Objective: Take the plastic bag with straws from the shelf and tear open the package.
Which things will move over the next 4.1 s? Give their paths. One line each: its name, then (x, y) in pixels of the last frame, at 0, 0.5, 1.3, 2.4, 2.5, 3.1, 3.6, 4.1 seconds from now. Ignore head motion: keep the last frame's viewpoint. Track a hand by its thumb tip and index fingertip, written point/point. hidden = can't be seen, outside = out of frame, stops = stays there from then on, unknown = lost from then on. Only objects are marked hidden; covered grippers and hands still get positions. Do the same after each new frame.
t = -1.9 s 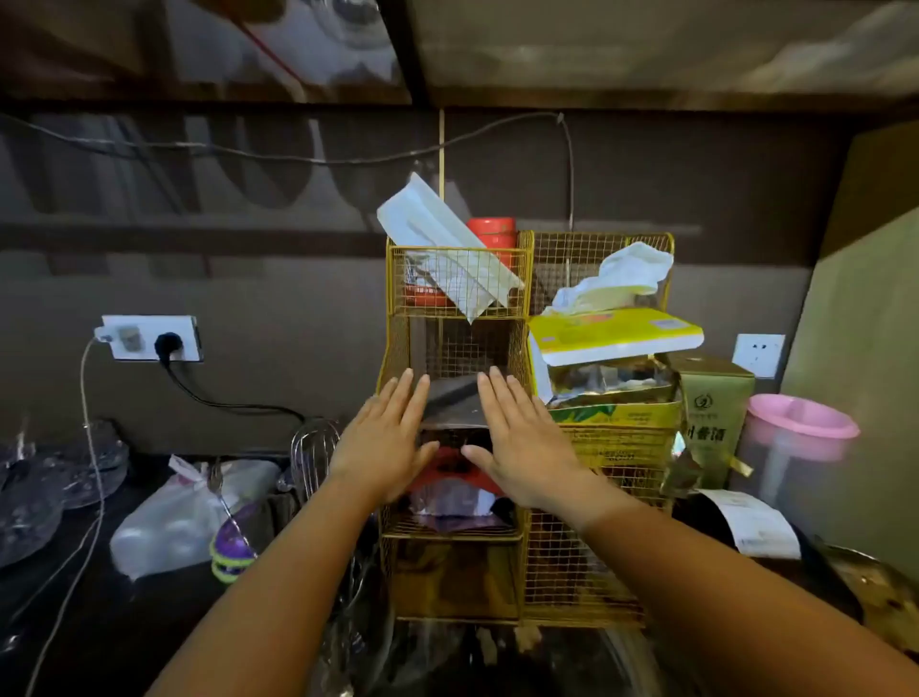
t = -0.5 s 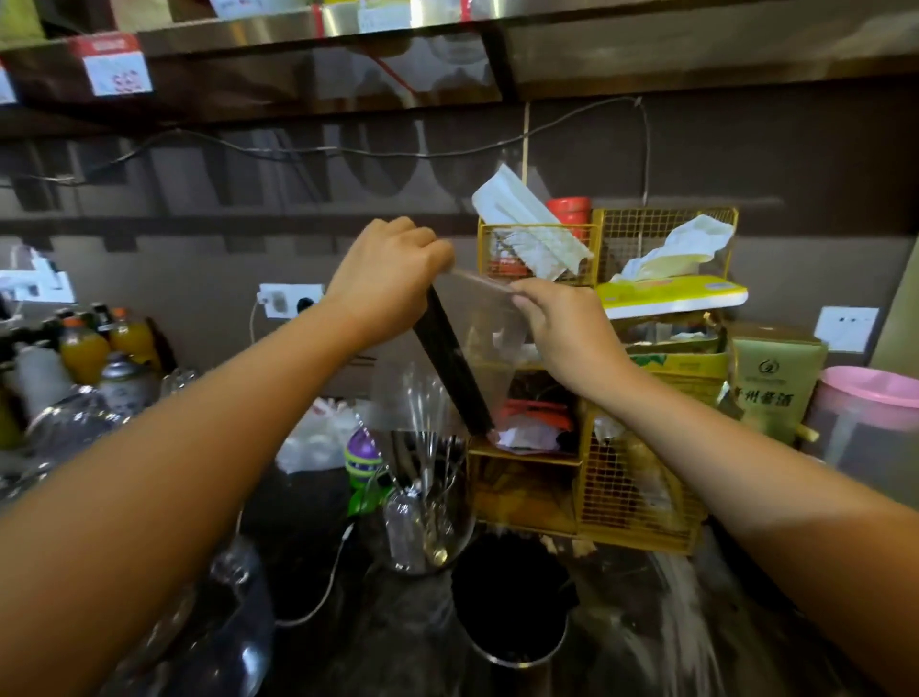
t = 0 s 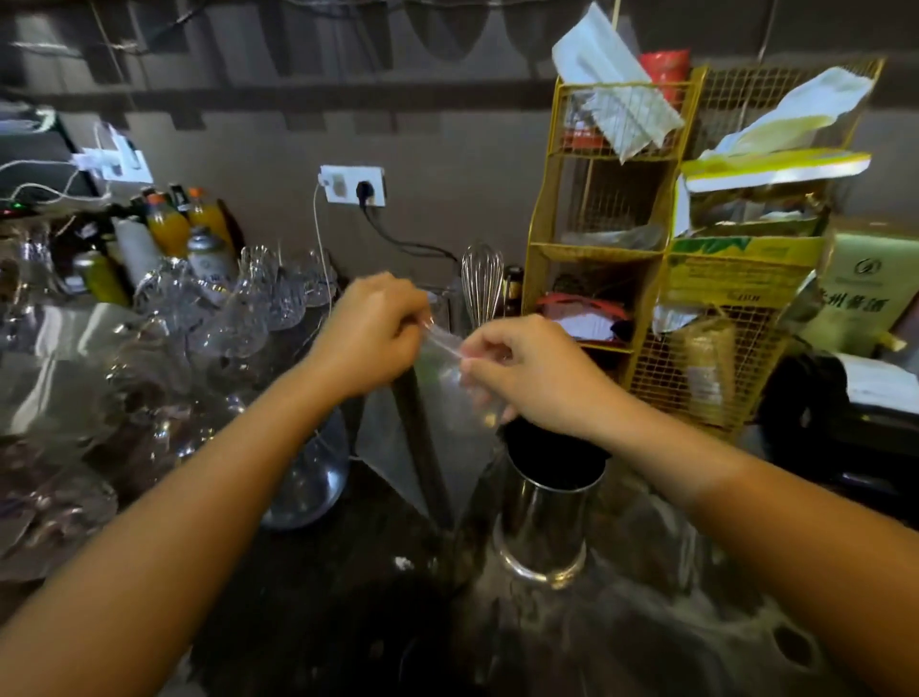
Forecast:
clear plastic zip bag: (422, 424) (473, 553) (467, 585) (471, 570) (466, 572) (467, 548) (461, 537) (470, 411)
bunch of black straws: (416, 438) (462, 561) hidden hidden hidden (465, 519) (462, 535) (479, 404)
left hand: (405, 323)/(412, 331) (453, 458)/(470, 463) (478, 504)/(480, 537) (464, 482)/(474, 531) (459, 483)/(472, 525) (426, 496)/(434, 521) (393, 470)/(388, 495) (455, 345)/(476, 341)
right hand: (457, 357)/(459, 371) (456, 495)/(481, 509) (460, 534)/(462, 558) (452, 498)/(462, 530) (454, 492)/(458, 527) (495, 510)/(501, 532) (526, 500)/(545, 520) (547, 405)/(478, 430)

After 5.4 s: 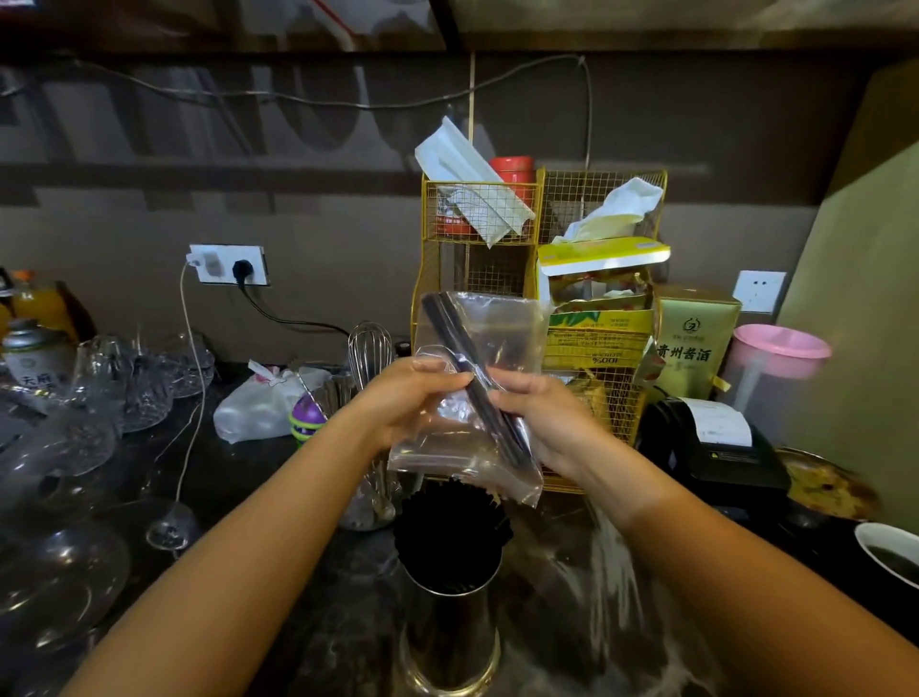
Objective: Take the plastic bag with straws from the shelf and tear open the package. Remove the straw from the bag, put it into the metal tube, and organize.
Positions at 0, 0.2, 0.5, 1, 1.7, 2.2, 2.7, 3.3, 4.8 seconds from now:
clear plastic zip bag: (474, 395) (459, 384) (440, 386) (449, 395) (447, 337) (351, 267) (154, 531) outside outside
bunch of black straws: (477, 381) (455, 367) (437, 376) (449, 430) (400, 486) (400, 486) (400, 486) (400, 486) (390, 500)
left hand: (473, 385)/(482, 380) (452, 382)/(461, 374) (429, 395)/(443, 372) (440, 407)/(450, 376) (426, 335)/(434, 329) (328, 264)/(340, 259) (150, 505)/(166, 516) outside/(226, 650) (376, 495)/(366, 501)
right hand: (487, 397)/(471, 375) (470, 390)/(465, 369) (455, 398)/(457, 384) (458, 408)/(473, 403) (467, 336)/(484, 327) (402, 274)/(415, 260) (246, 482)/(233, 483) (333, 691)/(341, 608) (407, 538)/(405, 526)

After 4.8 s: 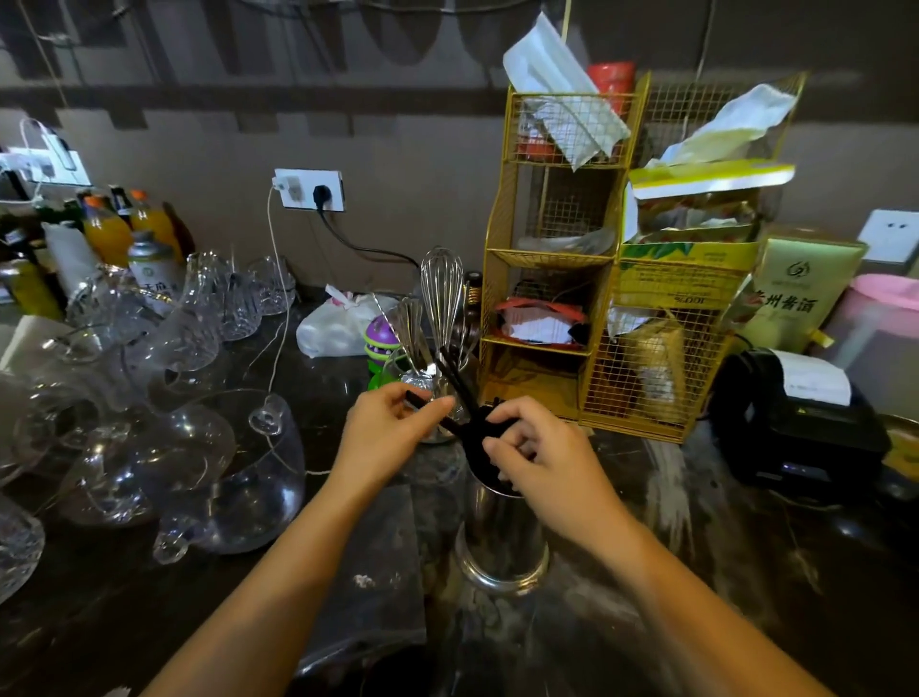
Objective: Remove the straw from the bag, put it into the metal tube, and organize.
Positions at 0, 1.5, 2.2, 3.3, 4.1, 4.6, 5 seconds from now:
bunch of black straws: (459, 410) (572, 313) (575, 345) (562, 368) (535, 419) (481, 385) (478, 395)
left hand: (449, 398)/(440, 403) (521, 403)/(521, 379) (591, 340)/(593, 335) (569, 382)/(564, 377) (535, 409)/(540, 402) (468, 385)/(452, 333) (471, 393)/(470, 390)
right hand: (480, 436)/(480, 423) (610, 231)/(617, 229) (580, 278)/(577, 256) (561, 330)/(570, 313) (539, 419)/(531, 420) (486, 401)/(488, 349) (470, 403)/(481, 405)

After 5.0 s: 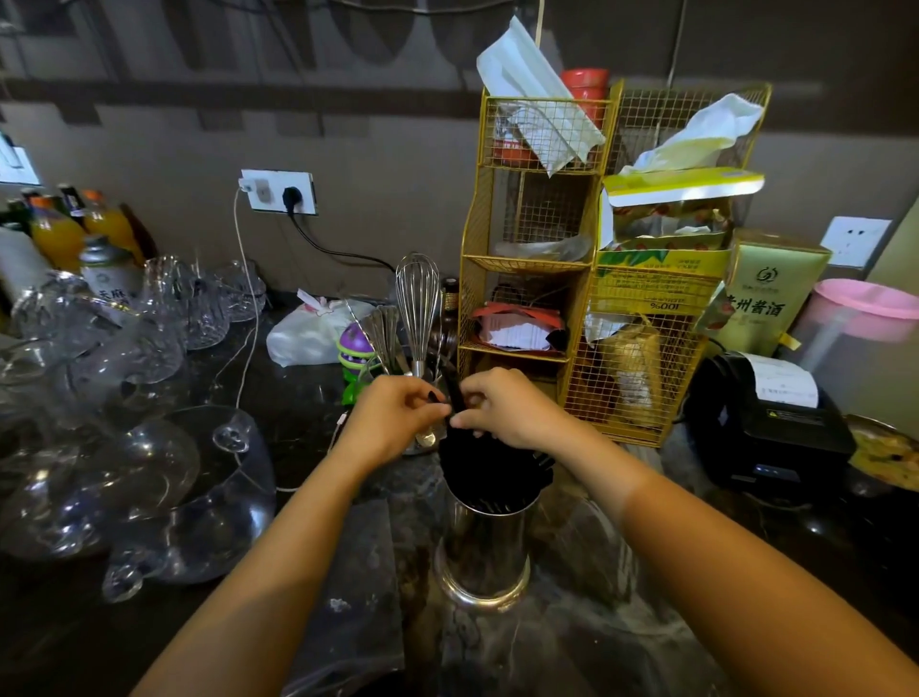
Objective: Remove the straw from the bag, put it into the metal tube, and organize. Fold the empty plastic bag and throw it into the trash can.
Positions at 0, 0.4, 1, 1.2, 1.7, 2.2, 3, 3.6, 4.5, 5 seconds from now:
clear plastic zip bag: (342, 596) (342, 596) (342, 596) (342, 596) (342, 596) (342, 596) (342, 596) (342, 596) (316, 596) (324, 604)
bunch of black straws: (455, 410) (479, 379) (573, 272) (528, 299) (487, 281) (504, 384) hidden hidden hidden hidden
left hand: (447, 408)/(447, 404) (483, 349)/(478, 356) (498, 333)/(487, 366) (497, 298)/(507, 300) (491, 250)/(500, 242) (519, 382)/(532, 377) (497, 443)/(499, 398) (374, 438)/(357, 374) (281, 660)/(297, 595) (287, 606)/(292, 624)
right hand: (447, 418)/(458, 420) (462, 376)/(470, 380) (622, 241)/(622, 245) (585, 297)/(592, 306) (572, 331)/(573, 334) (490, 330)/(480, 290) (485, 449)/(498, 406) (364, 459)/(386, 375) (392, 632)/(377, 581) (392, 577)/(396, 604)

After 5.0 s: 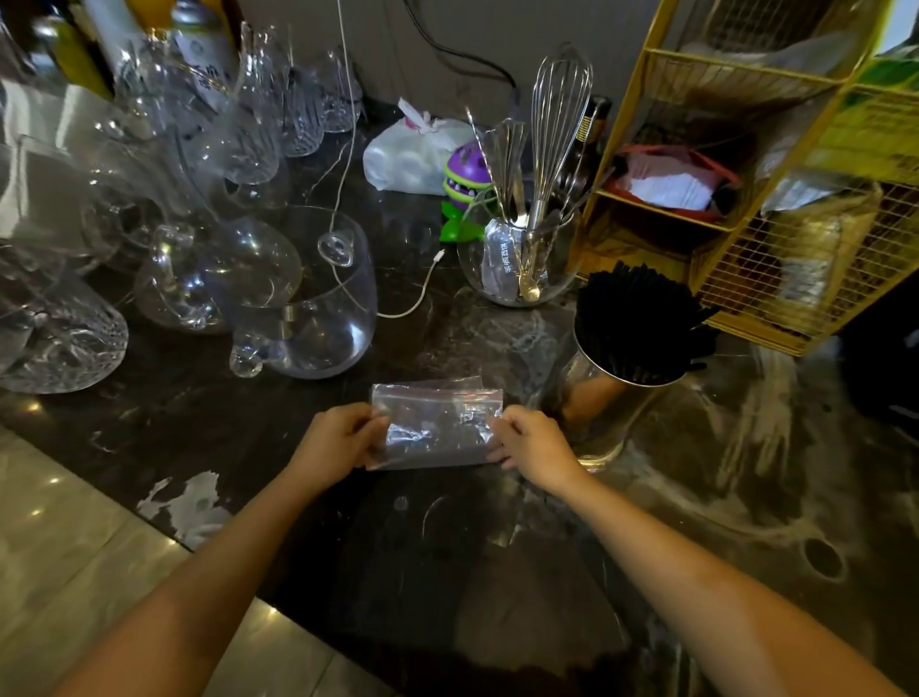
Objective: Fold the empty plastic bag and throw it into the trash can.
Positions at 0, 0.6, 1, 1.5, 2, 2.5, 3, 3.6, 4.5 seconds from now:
clear plastic zip bag: (437, 425) (434, 416) (437, 417) (436, 410) (438, 404) (436, 407) (434, 402) (436, 417) outside
left hand: (385, 418)/(389, 434) (380, 401)/(368, 398) (403, 423)/(418, 398) (404, 442)/(424, 413) (395, 413)/(416, 395) (399, 396)/(396, 399) (403, 395)/(407, 371) (404, 403)/(407, 403) (728, 621)/(732, 615)
right hand: (485, 417)/(487, 441) (474, 398)/(485, 395) (467, 425)/(460, 395) (463, 450)/(448, 418) (461, 415)/(459, 411) (461, 403)/(465, 402) (460, 400)/(467, 369) (463, 410)/(464, 407) outside/(877, 679)

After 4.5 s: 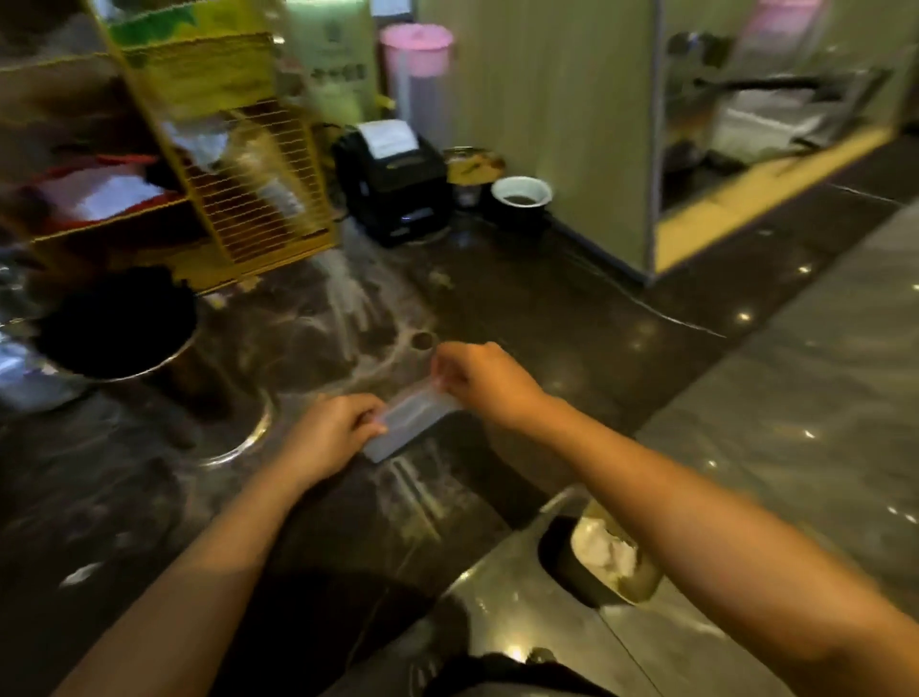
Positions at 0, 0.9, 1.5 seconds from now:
clear plastic zip bag: (408, 420) (741, 501) (617, 542)
left hand: (384, 426)/(385, 421) (712, 503)/(703, 498) (597, 546)/(600, 517)
right hand: (441, 386)/(432, 375) (779, 493)/(765, 488) (611, 552)/(604, 550)

